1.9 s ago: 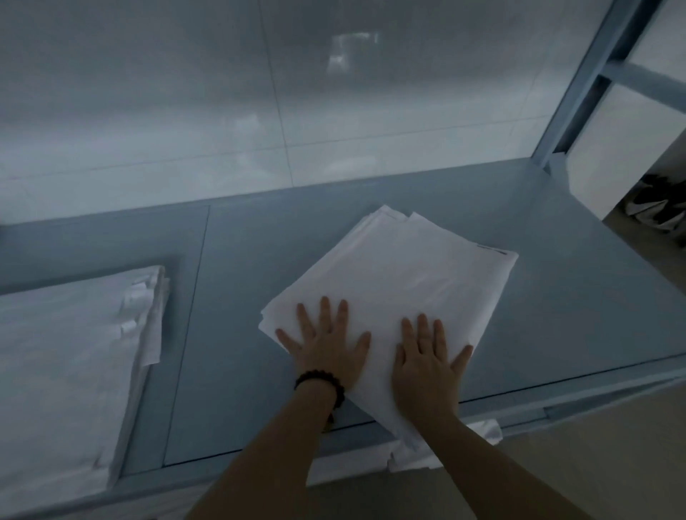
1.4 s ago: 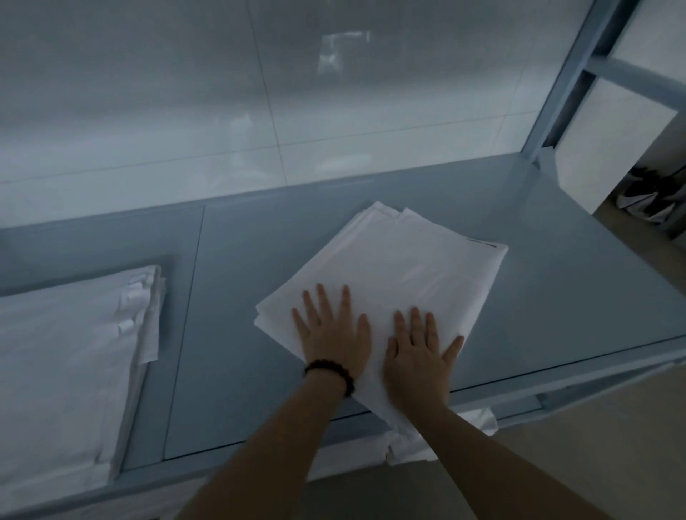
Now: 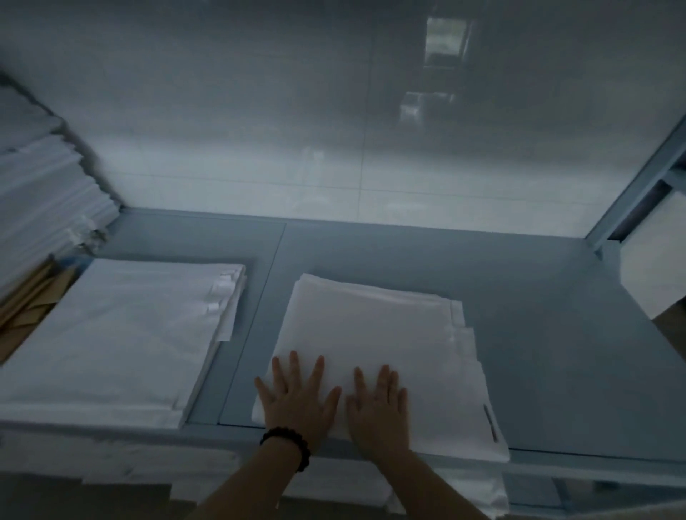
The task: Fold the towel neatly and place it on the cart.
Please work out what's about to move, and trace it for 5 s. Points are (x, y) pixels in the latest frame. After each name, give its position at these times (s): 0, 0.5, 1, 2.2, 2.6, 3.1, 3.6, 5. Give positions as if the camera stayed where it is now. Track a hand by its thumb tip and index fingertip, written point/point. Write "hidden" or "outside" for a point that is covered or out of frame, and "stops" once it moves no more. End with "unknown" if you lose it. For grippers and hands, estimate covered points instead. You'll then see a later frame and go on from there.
folded white towel: (377, 367) (372, 361) (339, 353) (330, 360) (334, 366) (334, 373) (338, 356) (123, 319)
left hand: (335, 386)/(317, 352) (341, 392)/(321, 351) (303, 390)/(281, 350) (276, 351)/(275, 327) (272, 352)/(278, 333) (264, 348)/(277, 336) (267, 332)/(270, 318) (25, 293)/(57, 279)
right hand: (349, 392)/(363, 363) (395, 394)/(413, 359) (357, 386)/(374, 350) (366, 355)/(401, 327) (374, 362)/(401, 333) (387, 364)/(403, 336) (416, 356)/(410, 331) (210, 305)/(211, 280)

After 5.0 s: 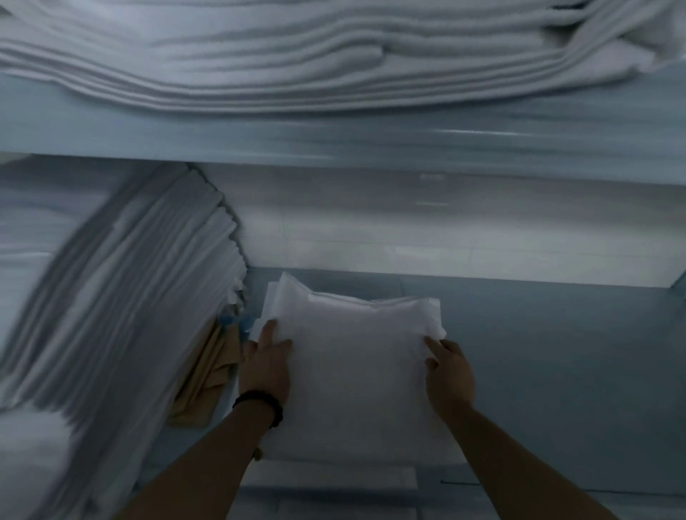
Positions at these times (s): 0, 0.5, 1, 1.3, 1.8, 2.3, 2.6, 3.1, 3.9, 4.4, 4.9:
folded white towel: (357, 377) (327, 387) (323, 395) (325, 398) (360, 405) (429, 411) (471, 417) stops
folded white towel: (332, 474) (332, 474) (344, 450) (351, 436) (362, 414) (437, 421) (484, 429) (485, 426) (486, 430) hidden hidden
left hand: (275, 355)/(290, 341) (254, 365)/(266, 356) (282, 381)/(268, 348) (288, 394)/(276, 358) (329, 406)/(311, 370) (407, 410)/(381, 374) (451, 414)/(421, 377) (431, 420)/(402, 384) (439, 435)/(407, 395) (420, 353)/(408, 327) (416, 366)/(399, 337)
right hand: (434, 363)/(425, 339) (396, 371)/(389, 349) (351, 377)/(359, 350) (328, 396)/(341, 363) (374, 405)/(381, 370) (452, 415)/(452, 381) (500, 420)/(498, 385) (457, 443)/(456, 407) (509, 417)/(518, 389) (433, 356)/(430, 330) (469, 353)/(470, 333)

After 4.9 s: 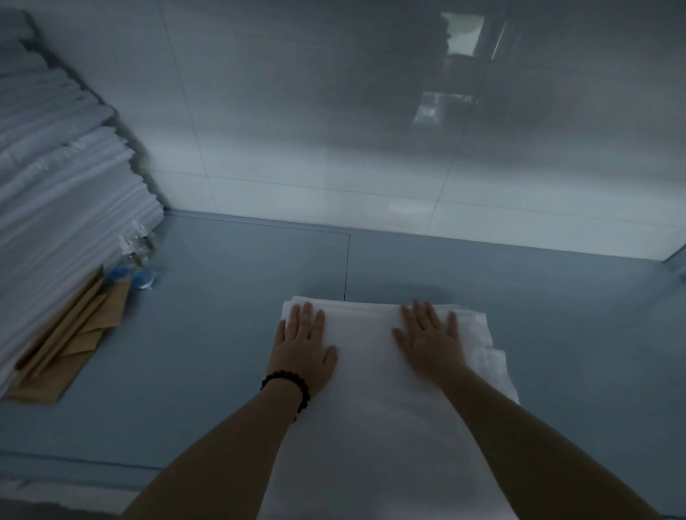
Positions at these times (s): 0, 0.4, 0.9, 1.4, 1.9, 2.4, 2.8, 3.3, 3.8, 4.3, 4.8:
folded white towel: (386, 407) (386, 407) (386, 407) (387, 406) (384, 405) (387, 407) (396, 416) (522, 438) outside outside hidden
folded white towel: hidden hidden hidden (388, 423) (385, 422) (388, 422) (398, 432) (524, 457) outside outside hidden
left hand: (332, 342)/(317, 306) (335, 343)/(317, 307) (318, 368)/(281, 329) (325, 378)/(283, 336) (317, 382)/(285, 330) (320, 380)/(310, 334) (325, 371)/(324, 324) (444, 363)/(448, 311) (576, 442)/(615, 393) outside unknown
right hand: (400, 330)/(408, 305) (441, 343)/(454, 317) (460, 380)/(504, 355) (446, 388)/(487, 367) (444, 391)/(480, 359) (454, 391)/(478, 352) (476, 402)/(493, 363) (641, 453)/(682, 414) outside unknown

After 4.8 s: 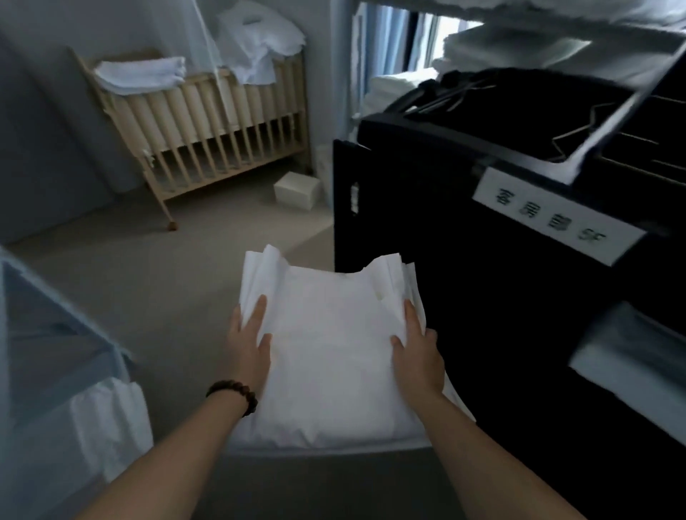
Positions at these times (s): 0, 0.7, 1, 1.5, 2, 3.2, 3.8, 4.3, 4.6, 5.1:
folded white towel: (332, 356) (509, 493) outside outside (546, 496) (547, 473) (542, 468) stops
folded white towel: (332, 367) (521, 514) outside outside (547, 505) (544, 479) hidden hidden hidden hidden
left hand: (264, 332)/(261, 296) (453, 425)/(459, 382) (489, 439)/(499, 398) (511, 476)/(523, 444) (518, 442)/(527, 421) (534, 455)/(527, 419) (524, 432)/(519, 406) (528, 418)/(522, 390) (526, 418)/(522, 388) (532, 427)/(535, 407)
right hand: (396, 333)/(412, 300) (617, 518)/(654, 487) outside outside outside (545, 459)/(557, 441) (578, 472)/(598, 465) (577, 458)/(600, 451) (534, 417)/(540, 402) (546, 446)/(555, 433)

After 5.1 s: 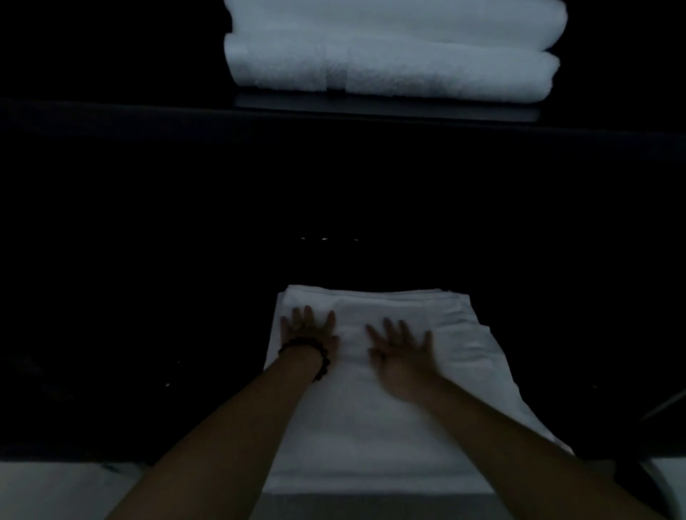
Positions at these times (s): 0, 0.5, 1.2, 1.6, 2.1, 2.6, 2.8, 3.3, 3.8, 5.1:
folded white towel: (386, 386) (386, 386) (387, 381) (385, 378) (385, 345) (384, 342) (381, 334) (378, 321) (375, 320) (397, 317)
left hand: (343, 337)/(332, 309) (353, 385)/(337, 351) outside/(351, 415) (302, 474)/(335, 417) (308, 427)/(340, 372) (354, 408)/(343, 364) (351, 393)/(342, 346) (353, 374)/(342, 328) (364, 342)/(343, 307) (345, 325)/(312, 298)
right hand: (370, 347)/(369, 321) (416, 370)/(415, 341) outside/(393, 419) (440, 468)/(407, 411) (412, 418)/(395, 361) (402, 401)/(400, 360) (399, 390)/(400, 351) (393, 371)/(391, 335) (382, 336)/(385, 309) (438, 326)/(452, 304)

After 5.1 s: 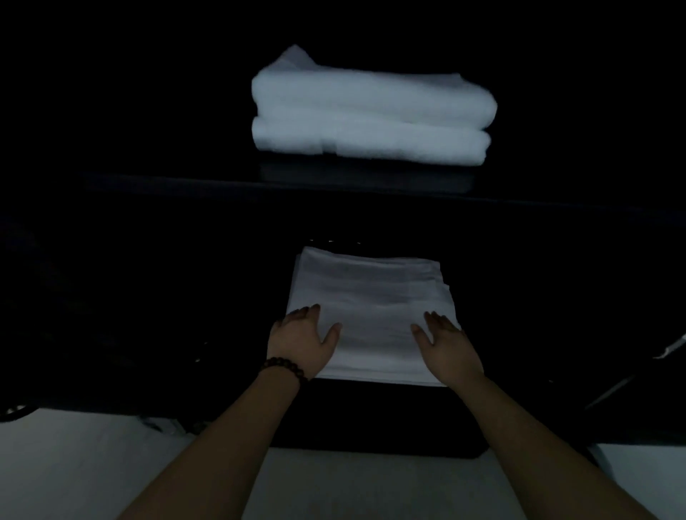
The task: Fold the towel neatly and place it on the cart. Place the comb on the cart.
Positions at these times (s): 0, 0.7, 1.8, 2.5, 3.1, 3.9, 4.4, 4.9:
left hand: (337, 322)/(313, 298) (430, 173)/(364, 173) unknown
right hand: (414, 325)/(429, 307) (555, 196)/(536, 228) unknown

